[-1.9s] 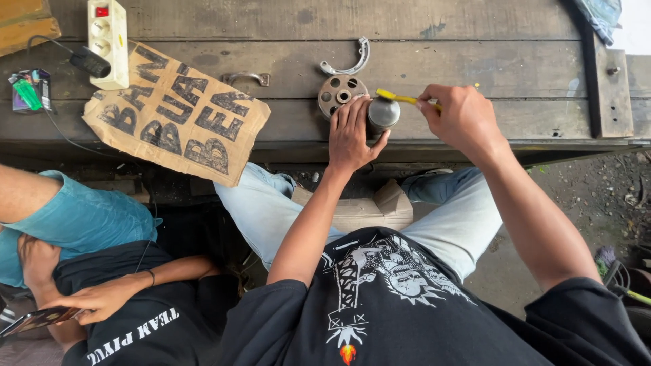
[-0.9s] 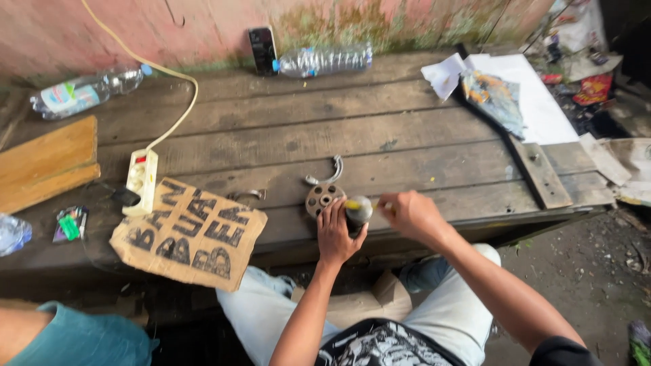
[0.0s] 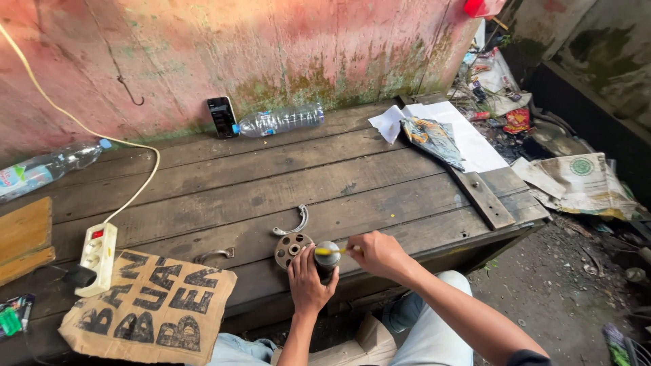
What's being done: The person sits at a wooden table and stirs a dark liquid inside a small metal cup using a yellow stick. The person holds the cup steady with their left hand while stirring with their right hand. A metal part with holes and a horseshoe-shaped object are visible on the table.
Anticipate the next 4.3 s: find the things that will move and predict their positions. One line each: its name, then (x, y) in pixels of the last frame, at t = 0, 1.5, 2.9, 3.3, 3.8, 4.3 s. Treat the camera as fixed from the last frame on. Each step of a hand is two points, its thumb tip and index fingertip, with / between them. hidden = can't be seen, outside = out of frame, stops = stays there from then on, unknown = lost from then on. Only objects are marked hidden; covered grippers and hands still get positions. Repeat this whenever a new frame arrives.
left hand: (336, 267)/(316, 247) (336, 267)/(315, 248) (337, 267)/(315, 248) (337, 266)/(315, 247) (337, 267)/(315, 248) (339, 259)/(332, 252)
right hand: (352, 251)/(352, 251) (356, 255)/(357, 253) (359, 254)/(358, 253) (362, 257)/(358, 253) (363, 255)/(362, 253) (362, 242)/(359, 226)

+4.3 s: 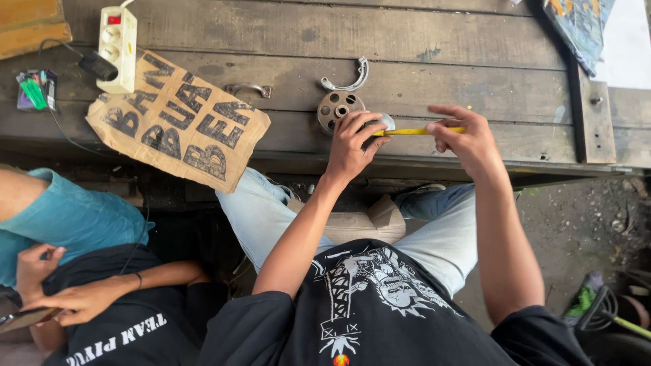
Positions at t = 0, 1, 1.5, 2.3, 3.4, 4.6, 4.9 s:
yellow toothbrush-like stick: (418, 131) (426, 98) (424, 92) (404, 97) (416, 89) (411, 92) (407, 93)
left hand: (391, 138)/(386, 127) (389, 139)/(372, 106) (382, 145)/(366, 116) (377, 148)/(366, 119) stops
right hand: (430, 128)/(432, 107) (439, 86)/(432, 88) (435, 77)/(428, 80) (411, 81)/(405, 87) (426, 72)/(418, 78) (420, 75)/(413, 80) (417, 76)/(408, 81)

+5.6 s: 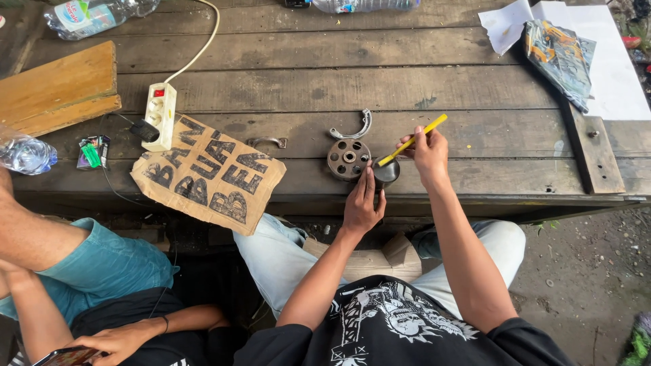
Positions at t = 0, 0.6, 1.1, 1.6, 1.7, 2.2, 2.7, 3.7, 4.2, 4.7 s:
yellow toothbrush-like stick: (412, 140) (404, 143) (406, 143) (421, 151) (420, 153) (419, 160) (420, 160) (418, 159) (410, 159) (409, 154)
right hand: (421, 127)/(414, 131) (411, 129)/(406, 133) (413, 130)/(408, 134) (432, 139)/(424, 141) (431, 142)/(422, 144) (428, 147)/(421, 150) (429, 147)/(423, 150) (425, 146)/(420, 149) (415, 145)/(409, 150) (415, 140)/(409, 144)

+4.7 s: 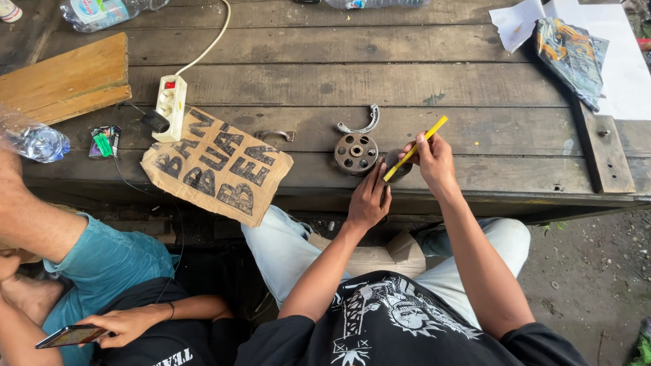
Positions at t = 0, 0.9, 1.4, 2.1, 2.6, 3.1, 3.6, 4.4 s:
yellow toothbrush-like stick: (415, 148) (415, 140) (407, 135) (409, 141) (408, 140) (425, 135) (430, 137) (424, 146)
left hand: (387, 185)/(386, 162) (410, 179)/(386, 159) stops
right hand: (422, 134)/(416, 138) (422, 126)/(417, 130) (410, 121)/(407, 125) (412, 127)/(409, 132) (411, 124)/(407, 131) (434, 122)/(427, 126) (441, 123)/(433, 127) (433, 133)/(424, 138)

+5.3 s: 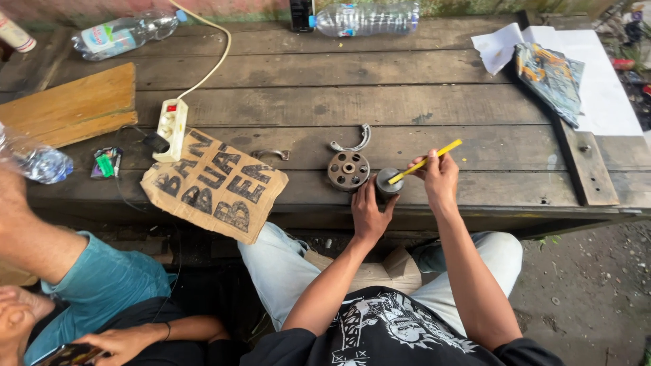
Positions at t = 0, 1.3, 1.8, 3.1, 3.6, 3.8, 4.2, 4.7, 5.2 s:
right hand: (434, 152)/(426, 154) (420, 156)/(415, 160) (423, 156)/(416, 160) (425, 156)/(418, 159) (431, 155)/(423, 158) (430, 155)/(421, 158) (428, 153)/(420, 154) (437, 153)/(429, 156) (446, 152)/(437, 155)

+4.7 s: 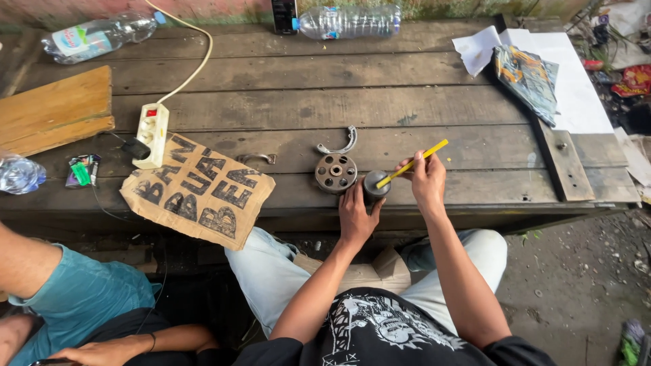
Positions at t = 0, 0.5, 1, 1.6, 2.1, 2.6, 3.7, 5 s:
yellow toothbrush-like stick: (412, 164) (419, 162) (423, 163) (409, 170) (413, 169) (405, 166) (396, 160) (399, 159)
right hand: (422, 153)/(414, 156) (430, 153)/(422, 155) (433, 153)/(425, 156) (416, 159)/(410, 163) (420, 158)/(413, 161) (411, 155)/(406, 159) (401, 148)/(397, 152) (403, 147)/(399, 152)

